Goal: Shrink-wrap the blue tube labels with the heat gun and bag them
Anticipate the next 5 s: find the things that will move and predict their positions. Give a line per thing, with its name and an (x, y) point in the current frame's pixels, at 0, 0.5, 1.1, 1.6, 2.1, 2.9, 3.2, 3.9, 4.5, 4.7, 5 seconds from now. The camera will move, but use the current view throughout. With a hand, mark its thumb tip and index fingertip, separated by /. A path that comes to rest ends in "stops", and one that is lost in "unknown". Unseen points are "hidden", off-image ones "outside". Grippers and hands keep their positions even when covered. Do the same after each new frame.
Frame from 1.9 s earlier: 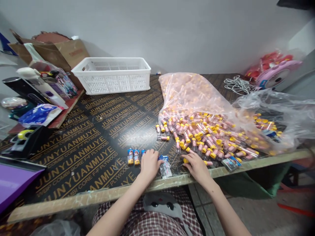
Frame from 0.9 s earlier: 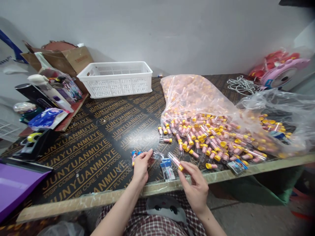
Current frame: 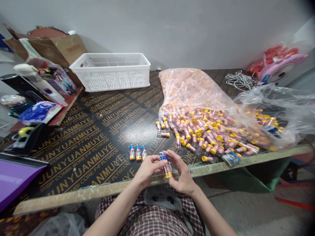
pink tube with yellow cap: (166, 167) (165, 166) (130, 151) (124, 151) stops
pink tube with yellow cap: (164, 134) (164, 134) (164, 134) (164, 134) (164, 134) (180, 152) (184, 157) (173, 155) (166, 159) (163, 160) (163, 161)
blue and clear label sleeve: (164, 160) (163, 160) (130, 147) (124, 147) stops
blue and clear label sleeve: hidden hidden hidden hidden hidden (166, 161) (166, 160) (156, 148) (153, 148) (153, 149) (155, 151)
left hand: (168, 162)/(167, 162) (168, 162)/(165, 162) (137, 147)/(132, 142) (128, 147)/(125, 144) (135, 147)/(131, 140) (160, 157)/(160, 159) (162, 158)/(162, 160) (154, 145)/(153, 148) (154, 146)/(152, 147) (153, 146)/(151, 148) (159, 149)/(157, 148)
right hand: (171, 176)/(169, 152) (170, 177)/(169, 152) (150, 160)/(153, 141) (141, 152)/(134, 145) (153, 141)/(151, 134) (180, 154)/(179, 150) (182, 157)/(180, 155) (178, 164)/(176, 156) (172, 168)/(166, 159) stops

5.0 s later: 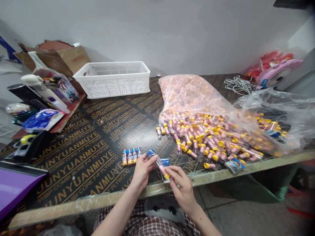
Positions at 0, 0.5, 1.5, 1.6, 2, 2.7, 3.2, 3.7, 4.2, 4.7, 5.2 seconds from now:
pink tube with yellow cap: (162, 170) (167, 177) (163, 176) (150, 166) (118, 160) stops
pink tube with yellow cap: (179, 148) (179, 148) (179, 148) (179, 148) (176, 145) (186, 158) (182, 163) (173, 163) (163, 167) (164, 174) (163, 174)
blue and clear label sleeve: (155, 159) (165, 170) (161, 169) (148, 161) (118, 156) stops
blue and clear label sleeve: hidden hidden hidden hidden hidden (166, 168) (167, 167) (156, 156) (156, 160) (163, 167) (162, 168)
left hand: (158, 157)/(157, 155) (168, 171)/(170, 172) (163, 168)/(163, 170) (151, 161)/(149, 162) (122, 152)/(114, 150) (161, 164)/(160, 167) (163, 164)/(159, 165) (154, 153)/(153, 155) (153, 153)/(153, 157) (165, 168)/(163, 168) (165, 170)/(161, 171)
right hand: (172, 178)/(164, 167) (172, 187)/(168, 160) (165, 184)/(168, 156) (166, 175)/(171, 150) (176, 149)/(178, 149) (185, 162)/(181, 154) (183, 166)/(180, 161) (179, 175)/(177, 166) (173, 179)/(167, 170) (169, 182)/(167, 158) (167, 185)/(167, 159)

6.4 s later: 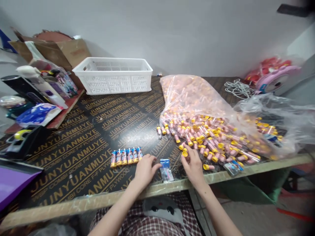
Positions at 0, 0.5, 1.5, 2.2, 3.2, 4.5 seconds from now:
pink tube with yellow cap: (185, 152) (185, 163) (171, 168) (167, 177) (167, 184) (105, 160)
blue and clear label sleeve: (166, 168) (166, 168) (156, 159) (154, 165) (164, 177) (104, 156)
left hand: (157, 162)/(154, 161) (160, 166)/(160, 168) (152, 154)/(151, 157) (149, 160)/(149, 163) (167, 179)/(167, 176) (113, 156)/(107, 152)
right hand: (184, 155)/(183, 145) (186, 164)/(182, 161) (177, 180)/(175, 172) (176, 191)/(173, 183) (172, 191)/(174, 170) (141, 170)/(142, 153)

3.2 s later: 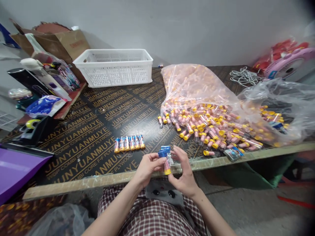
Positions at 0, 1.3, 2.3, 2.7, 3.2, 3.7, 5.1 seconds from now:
pink tube with yellow cap: (166, 164) (109, 145) hidden hidden hidden hidden hidden
pink tube with yellow cap: hidden hidden hidden hidden hidden (177, 145) (167, 154)
blue and clear label sleeve: (164, 157) (108, 141) hidden hidden hidden hidden hidden
blue and clear label sleeve: hidden hidden hidden hidden (166, 154) (168, 156) (161, 145)
left hand: (166, 159)/(167, 158) (116, 141)/(110, 138) (99, 144)/(98, 143) (136, 143)/(136, 137) (163, 152)/(162, 152) (163, 155)/(161, 155) (162, 145)/(161, 144)
right hand: (171, 171)/(173, 151) (142, 153)/(143, 139) (157, 117)/(160, 113) (164, 130)/(162, 123) (173, 149)/(168, 138) (181, 149)/(174, 139) (175, 163)/(169, 153)

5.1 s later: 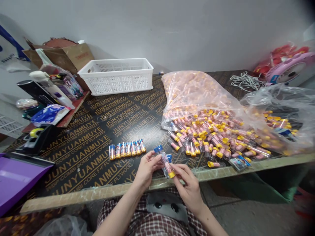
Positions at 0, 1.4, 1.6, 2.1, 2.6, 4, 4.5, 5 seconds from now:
pink tube with yellow cap: (167, 166) (169, 178) (169, 178) (115, 153) (107, 155) stops
blue and clear label sleeve: (162, 155) (168, 170) (167, 170) (114, 148) (107, 152) stops
left hand: (163, 155)/(162, 154) (171, 170)/(172, 172) (170, 170)/(171, 173) (121, 147)/(116, 149) (107, 138)/(106, 143) (96, 154)/(97, 150) unknown
right hand: (176, 175)/(170, 164) (174, 188)/(171, 160) (174, 188)/(170, 160) (168, 148)/(166, 139) (175, 125)/(173, 125) unknown

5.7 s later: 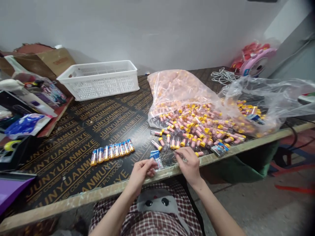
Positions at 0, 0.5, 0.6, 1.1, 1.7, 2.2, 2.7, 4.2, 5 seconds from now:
pink tube with yellow cap: (157, 145) (157, 145) (157, 145) (157, 145) (155, 143) (154, 162) (145, 162) (143, 165) (100, 155)
blue and clear label sleeve: (178, 155) (158, 164) (158, 164) (157, 163) (143, 157) (140, 155) (139, 154) (144, 160) (102, 150)
left hand: (153, 159)/(157, 165) (148, 158)/(149, 162) (148, 158)/(149, 162) (159, 165)/(152, 160) (143, 157)/(141, 158) (133, 150)/(134, 154) (140, 152)/(139, 152) (140, 158)/(141, 162) (102, 148)/(102, 150)
right hand: (176, 154)/(173, 154) (164, 162)/(159, 164) (164, 161)/(158, 163) (156, 158)/(154, 156) (156, 145)/(154, 142) (154, 163)/(150, 157) (152, 170)/(144, 161) (146, 174)/(145, 147) (133, 149)/(133, 141)

